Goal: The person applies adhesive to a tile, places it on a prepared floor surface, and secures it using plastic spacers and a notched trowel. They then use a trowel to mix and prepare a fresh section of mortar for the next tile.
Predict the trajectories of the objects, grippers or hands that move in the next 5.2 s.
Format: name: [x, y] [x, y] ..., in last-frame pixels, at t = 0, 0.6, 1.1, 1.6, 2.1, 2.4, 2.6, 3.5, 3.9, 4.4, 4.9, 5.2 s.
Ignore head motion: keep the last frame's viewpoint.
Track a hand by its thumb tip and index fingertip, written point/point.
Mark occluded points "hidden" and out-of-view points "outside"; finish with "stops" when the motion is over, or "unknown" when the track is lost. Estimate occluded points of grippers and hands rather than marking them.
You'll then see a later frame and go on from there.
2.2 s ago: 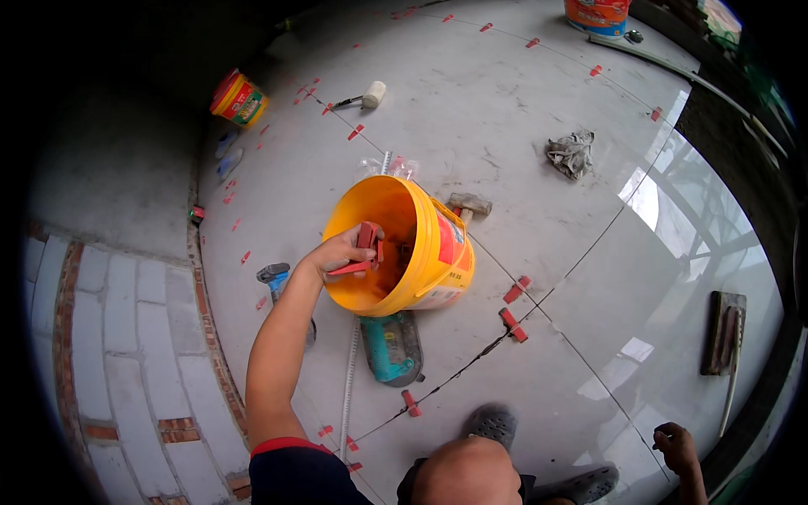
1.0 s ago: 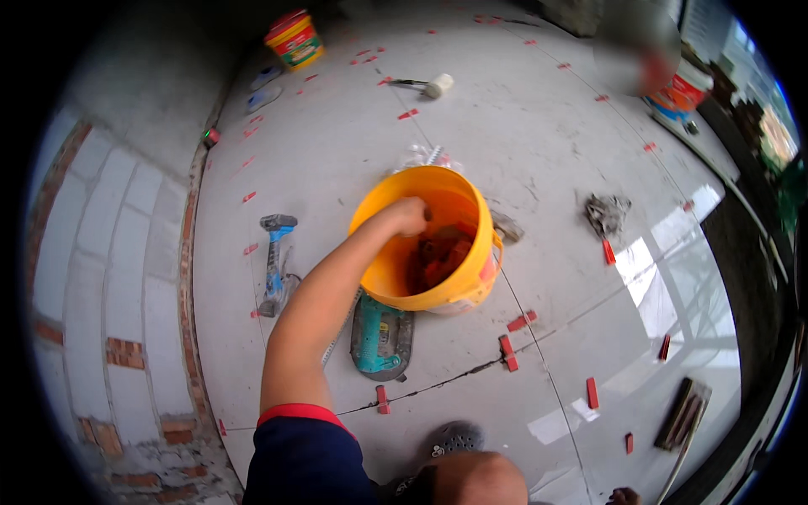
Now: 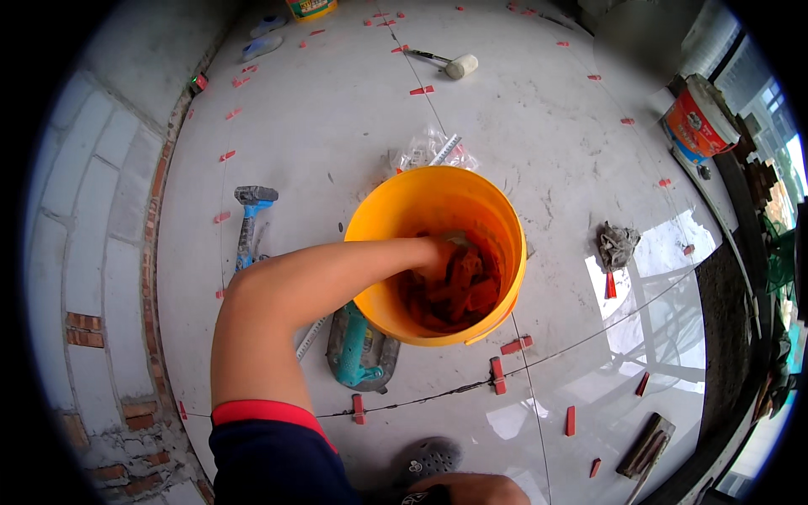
red plastic tile wedge: hidden [676, 400] outside outside outside stops
red plastic tile wedge: hidden [632, 392] hidden hidden hidden hidden hidden [578, 487] [569, 482] [569, 481] [559, 482] [555, 484]
left hand: [429, 293]/[457, 267] [633, 399]/[659, 396] outside [530, 460]/[547, 446] [530, 464]/[546, 453] [530, 465]/[546, 453] [529, 465]/[545, 453] [575, 477]/[569, 467] [516, 478]/[539, 454] [564, 453]/[579, 443] [569, 446]/[583, 437] [568, 448]/[583, 438]
right hand: outside [627, 479]/[608, 472] outside outside outside outside outside [555, 487]/[565, 480] [558, 476]/[563, 479] [550, 490]/[568, 483] [540, 491]/[548, 488] [540, 491]/[548, 493]

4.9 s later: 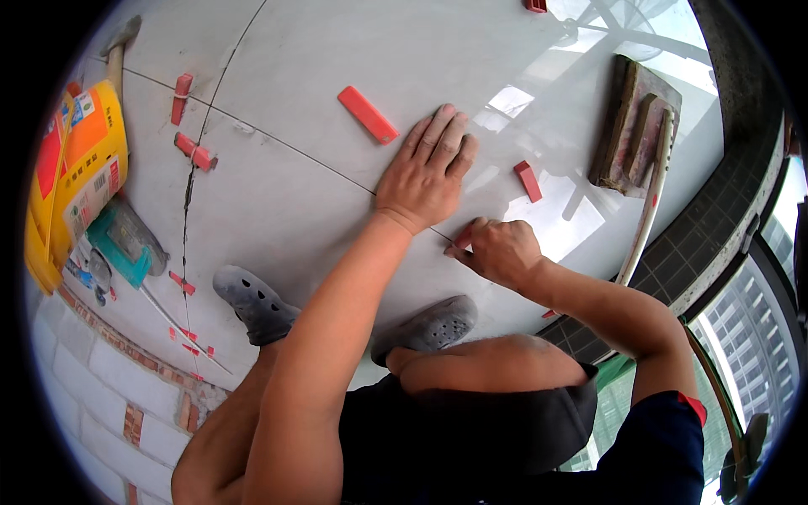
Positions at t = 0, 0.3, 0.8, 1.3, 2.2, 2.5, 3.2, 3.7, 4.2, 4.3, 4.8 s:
red plastic tile wedge: [367, 115] [367, 115] [367, 115] [367, 115] [367, 115] [338, 100] [283, 75] [247, 61] [243, 64] [241, 64] [233, 62]
red plastic tile wedge: [528, 181] [528, 181] [528, 181] [332, 94] [248, 119] [253, 119] [246, 128] stops
left hand: [456, 161]/[471, 137] [458, 165]/[474, 139] [449, 178]/[458, 143] [368, 203]/[353, 160] [371, 198]/[348, 162] [372, 200]/[350, 165] [358, 189]/[337, 158] [239, 60]/[234, 56] [235, 82]/[233, 59] [244, 94]/[233, 60] [292, 94]/[230, 54]
right hand: [451, 256]/[476, 241] [457, 253]/[481, 248] [476, 227]/[495, 208] [351, 54]/[378, 61] [275, 95]/[269, 88] [261, 142]/[307, 92] [319, 122]/[336, 91] [282, 73]/[264, 60] [271, 85]/[256, 63] [272, 90]/[254, 65] [274, 82]/[245, 51]

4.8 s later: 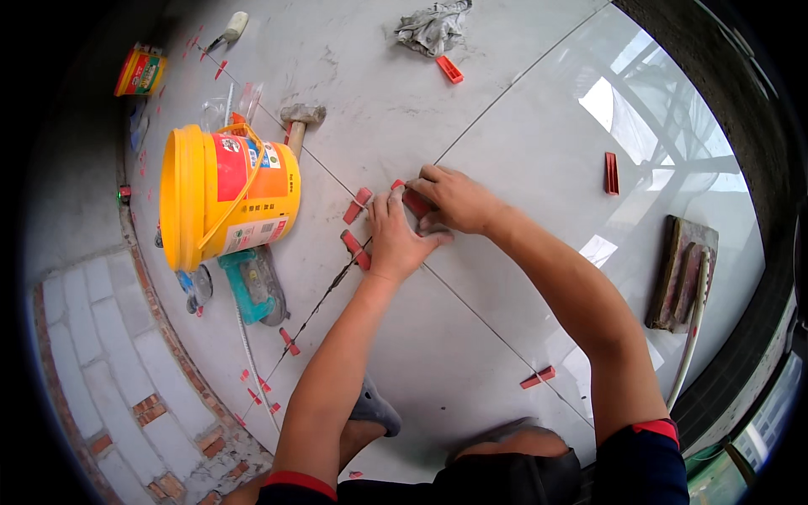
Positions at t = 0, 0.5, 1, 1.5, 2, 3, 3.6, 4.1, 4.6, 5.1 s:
red plastic tile wedge: [611, 173] [611, 173] [611, 173] [611, 173] [611, 173] hidden hidden [554, 26] hidden hidden
red plastic tile wedge: [409, 197] [389, 187] [402, 192] stops
tile beater with white handle: [683, 274] [683, 274] [688, 278] [630, 319] [621, 333] [724, 287] [724, 285] [711, 324] [766, 213] hidden
left hand: [443, 235]/[403, 187] [412, 212]/[403, 198] [516, 342]/[500, 278] [520, 348]/[504, 279] [520, 345]/[496, 279] [564, 158]/[569, 148] [515, 72]/[501, 70] [570, 41]/[550, 28] [579, 34]/[561, 27] [569, 21]/[574, 35]
right hand: [431, 221]/[414, 188] [413, 205]/[407, 194] [682, 341]/[688, 345] [653, 398]/[654, 400] [636, 401]/[640, 404] [716, 319]/[699, 334] [715, 329]/[697, 349] [704, 369]/[694, 384] [665, 121]/[670, 147] [596, 80]/[587, 53]

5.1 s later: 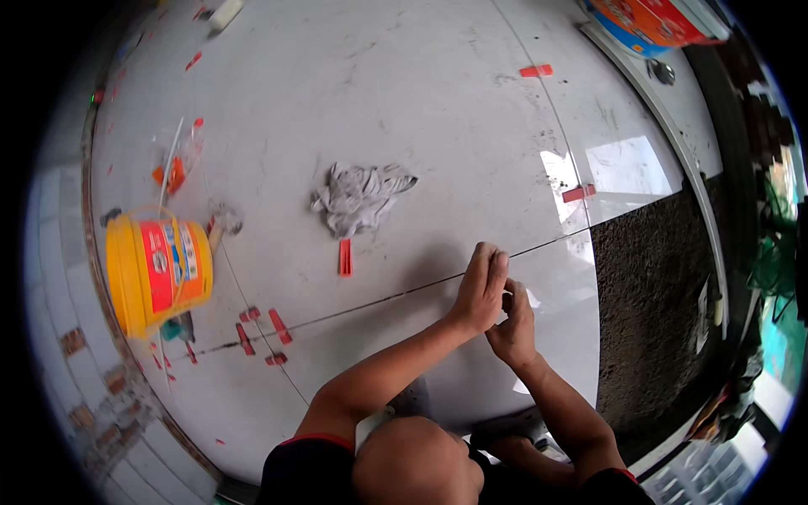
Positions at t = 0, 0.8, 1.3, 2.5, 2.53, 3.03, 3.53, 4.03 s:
red plastic tile wedge: [345, 258] [345, 258] [345, 258] [345, 258] [345, 258] [345, 258] [346, 248] [477, 295]
red plastic tile wedge: hidden [406, 307] [405, 307] [395, 282] stops
left hand: [499, 256]/[498, 263] [404, 306]/[399, 302] [392, 296]/[396, 294] [411, 311]/[407, 288] [411, 310]/[406, 287] [323, 301]/[307, 288] [351, 244]/[332, 233] [462, 298]/[456, 273]
right hand: [481, 313]/[494, 286] [421, 336]/[413, 309] [418, 330]/[404, 310] [419, 302]/[413, 288] [419, 301]/[413, 287] [460, 302]/[467, 290] [463, 289]/[468, 286] [490, 299]/[487, 292]

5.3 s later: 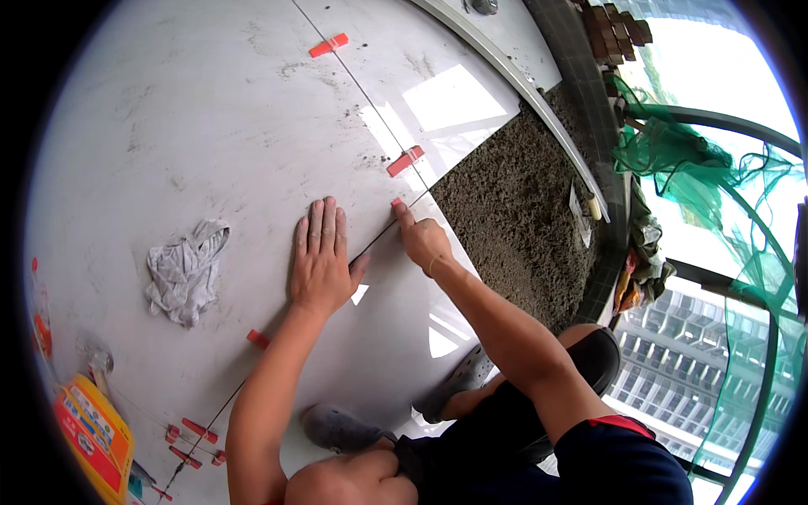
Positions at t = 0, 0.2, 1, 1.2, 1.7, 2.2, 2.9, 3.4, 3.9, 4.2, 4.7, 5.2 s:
notched trowel with wooden handle: [582, 215] [582, 215] [582, 215] [582, 215] [597, 301] [582, 337] [500, 465] [495, 461] [485, 459] [479, 458] hidden hidden
left hand: [364, 255]/[337, 209] [374, 250]/[350, 202] [377, 264]/[360, 225] [379, 266]/[364, 225] [363, 259]/[362, 224] [358, 252]/[357, 217] [352, 247]/[358, 214] [351, 258]/[363, 225] [348, 263]/[360, 228] [336, 263]/[347, 226] [323, 258]/[318, 207] [324, 253]/[319, 204]
right hand: [398, 203]/[411, 239] [403, 204]/[404, 244] [593, 200]/[573, 197] [601, 206]/[582, 200] [592, 300]/[583, 306] [582, 340]/[575, 347] [492, 471]/[496, 470] [486, 466]/[486, 466] [477, 461]/[476, 463] [468, 454]/[469, 456] [466, 459]/[459, 470] [452, 488]/[445, 497]

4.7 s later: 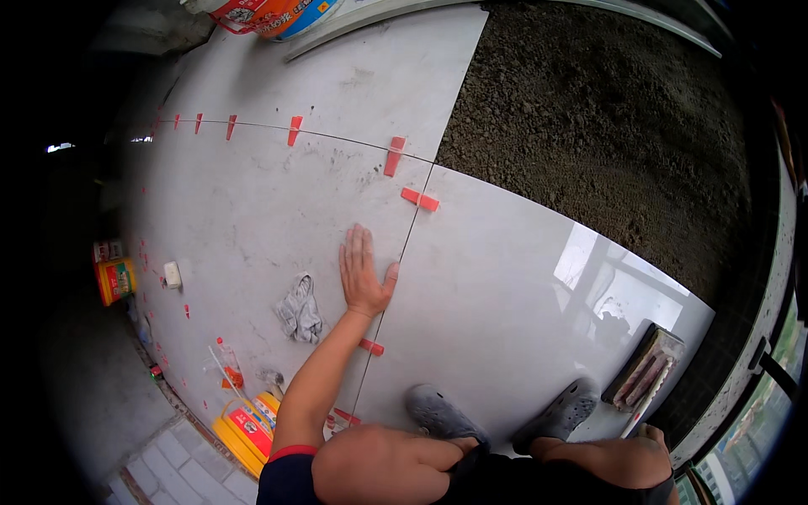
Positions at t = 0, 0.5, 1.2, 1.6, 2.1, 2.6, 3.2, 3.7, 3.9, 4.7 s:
tile beater with white handle: [644, 369] [644, 369] [644, 369] [644, 369] [644, 369] [644, 369] [642, 368] [642, 401] hidden hidden
notched trowel with wooden handle: hidden hidden hidden hidden [661, 456] [702, 434] [701, 432] [701, 432] [701, 432] hidden
left hand: [393, 265]/[364, 231] [393, 260]/[364, 228] [394, 286]/[361, 246] [393, 286]/[364, 248] [377, 273]/[357, 241] [383, 278]/[355, 243] [383, 263]/[355, 238] [395, 245]/[378, 216] [392, 242]/[376, 212] [371, 371]/[355, 363]
right hand: [645, 443]/[637, 456] [623, 478]/[612, 489] [623, 475]/[612, 486] [630, 449]/[619, 462] [651, 444]/[643, 460] [693, 445]/[691, 443] [619, 409]/[600, 411] [597, 440]/[594, 445] [612, 423]/[606, 425] [617, 202]/[613, 198]

